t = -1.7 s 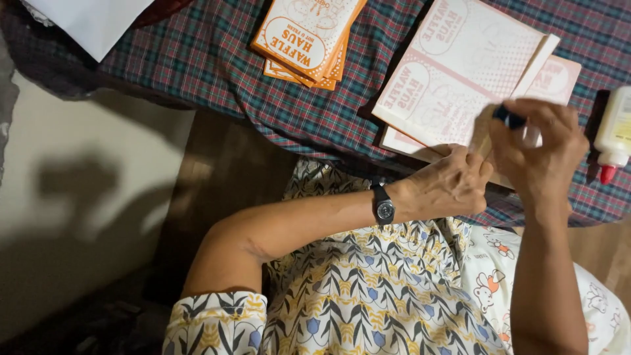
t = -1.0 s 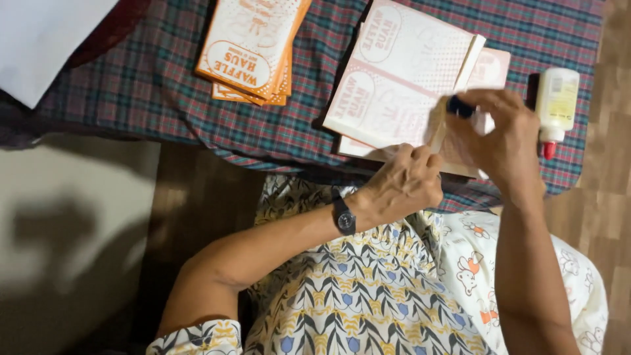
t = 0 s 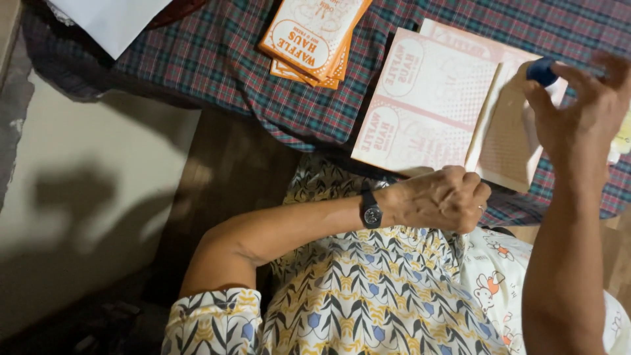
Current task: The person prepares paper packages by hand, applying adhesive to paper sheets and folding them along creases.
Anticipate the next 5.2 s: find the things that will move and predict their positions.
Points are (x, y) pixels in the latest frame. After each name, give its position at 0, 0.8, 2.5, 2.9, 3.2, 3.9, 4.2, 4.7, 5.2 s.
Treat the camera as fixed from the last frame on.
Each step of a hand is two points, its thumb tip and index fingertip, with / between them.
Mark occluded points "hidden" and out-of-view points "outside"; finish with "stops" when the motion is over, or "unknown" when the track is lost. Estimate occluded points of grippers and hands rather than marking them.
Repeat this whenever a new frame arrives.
orange-printed Waffle Haus paper wrapper: (429, 106) (433, 109) (430, 128) (448, 161) (450, 174) (441, 174) (449, 181) (513, 149) (492, 69)
left hand: (472, 184)/(445, 215) (491, 140)/(500, 137) (519, 118)/(512, 153) (485, 109)/(498, 118) (488, 128)/(502, 122) (486, 141)/(484, 138) (489, 137)/(486, 139) (583, 98)/(571, 98) (483, 129)/(460, 126)
right hand: (533, 83)/(555, 83) (490, 149)/(500, 137) (482, 179)/(496, 196) (502, 191)/(510, 183) (488, 195)/(502, 182) (481, 195)/(488, 188) (488, 199)/(495, 191) (557, 173)/(592, 156) (510, 130)/(525, 154)

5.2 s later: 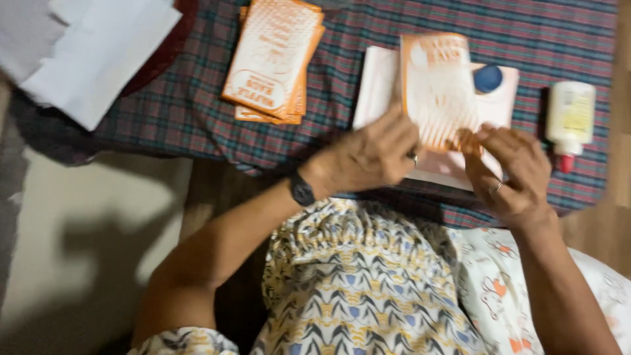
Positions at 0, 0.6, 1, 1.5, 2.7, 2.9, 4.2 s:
small blue-lidded jar: (487, 79) (487, 79) (487, 79) (487, 79) (487, 79) (487, 79) (504, 149)
orange-printed Waffle Haus paper wrapper: (437, 94) (442, 102) (440, 101) (444, 105) (442, 105) (442, 106) (446, 102)
left hand: (432, 153)/(413, 151) (419, 148)/(403, 175) (416, 146)/(402, 172) (400, 149)/(391, 163) (412, 147)/(407, 154) (410, 149)/(408, 151) (415, 156)/(409, 148)
right hand: (472, 144)/(485, 168) (458, 165)/(455, 160) (459, 167)/(453, 160) (460, 170)/(458, 159) (459, 166)/(457, 161) (458, 165)/(458, 161) (499, 157)/(496, 144)

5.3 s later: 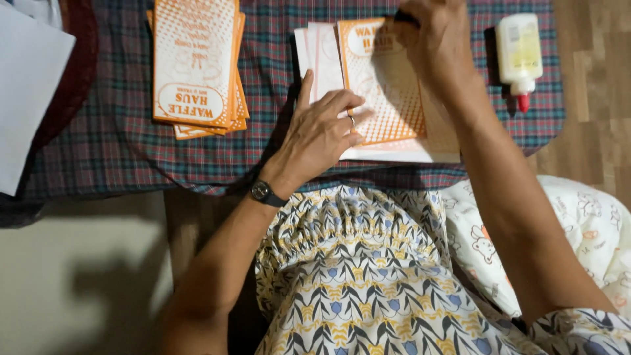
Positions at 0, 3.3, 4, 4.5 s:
small blue-lidded jar: (405, 18) (399, 94) (347, 45) (488, 92)
orange-printed Waffle Haus paper wrapper: (383, 82) (368, 82) (376, 97) (352, 94)
left hand: (364, 140)/(363, 117) (357, 136)/(366, 120) (345, 141)/(369, 132) (345, 164)/(356, 149)
right hand: (396, 25)/(405, 34) (401, 95)/(398, 75) (345, 45)/(351, 50) (477, 94)/(488, 80)

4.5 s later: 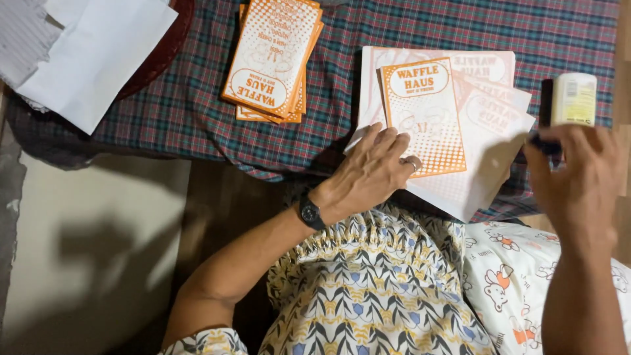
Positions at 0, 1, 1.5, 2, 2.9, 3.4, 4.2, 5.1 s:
small blue-lidded jar: (544, 144) (545, 162) stops
orange-printed Waffle Haus paper wrapper: (423, 118) (271, 61) (263, 65) stops
stack of pale printed paper sheets: (444, 123) (438, 125) (433, 124) (430, 124) (428, 116) (425, 119) (422, 123) (424, 126)
left hand: (392, 182)/(407, 170) (299, 54)/(303, 28) (373, 191)/(365, 127) (375, 187)/(362, 123) (379, 188)/(363, 120) (376, 181)/(358, 118) (376, 186)/(362, 119) (382, 152)/(348, 84)
right hand: (529, 145)/(542, 134) (457, 205)/(449, 176) (459, 225)/(490, 175) (470, 224)/(503, 177) (487, 145)/(513, 87) (446, 81)/(466, 51) (479, 97)/(510, 53) (510, 103)/(531, 85)

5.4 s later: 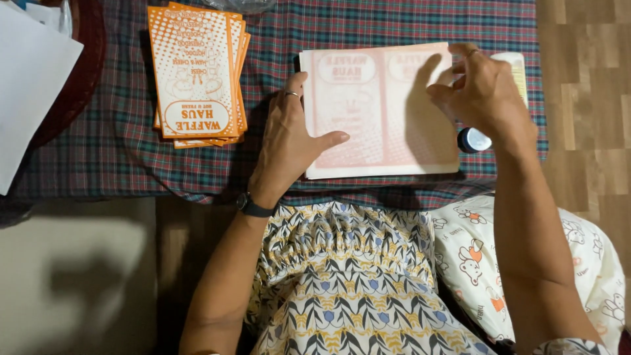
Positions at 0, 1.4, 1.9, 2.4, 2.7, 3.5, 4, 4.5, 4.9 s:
left hand: (345, 140)/(303, 74) (334, 109)/(302, 71) (369, 198)/(365, 128) (367, 188)/(351, 119) (350, 173)/(299, 98) (331, 179)/(304, 107) (328, 174)/(305, 113) (329, 174)/(307, 122) (330, 173)/(309, 126)
right hand: (440, 86)/(456, 46) (439, 102)/(457, 71) (366, 83)/(379, 36) (357, 81)/(366, 47) (363, 81)/(369, 39) (439, 183)/(455, 128) (441, 166)/(451, 139) (434, 168)/(447, 146) (433, 167)/(447, 148)

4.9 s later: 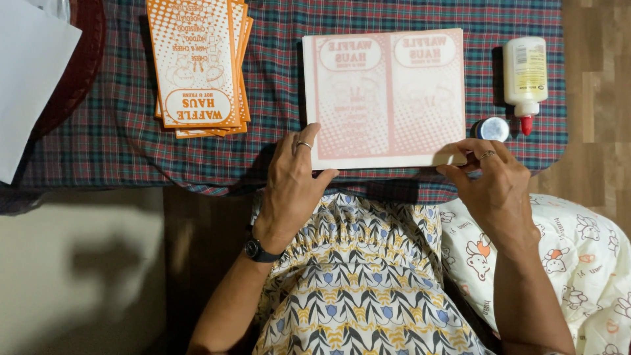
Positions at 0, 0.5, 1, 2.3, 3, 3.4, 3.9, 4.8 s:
left hand: (335, 172)/(314, 124) (335, 171)/(315, 130) (333, 170)/(317, 132) (339, 169)/(322, 146) (340, 168)/(322, 147) stops
right hand: (443, 166)/(459, 147) (444, 164)/(460, 151) (445, 162)/(462, 151) (447, 157)/(459, 154) (446, 159)/(462, 159) (426, 161)/(441, 148) (398, 163)/(399, 150) (397, 161)/(398, 150)

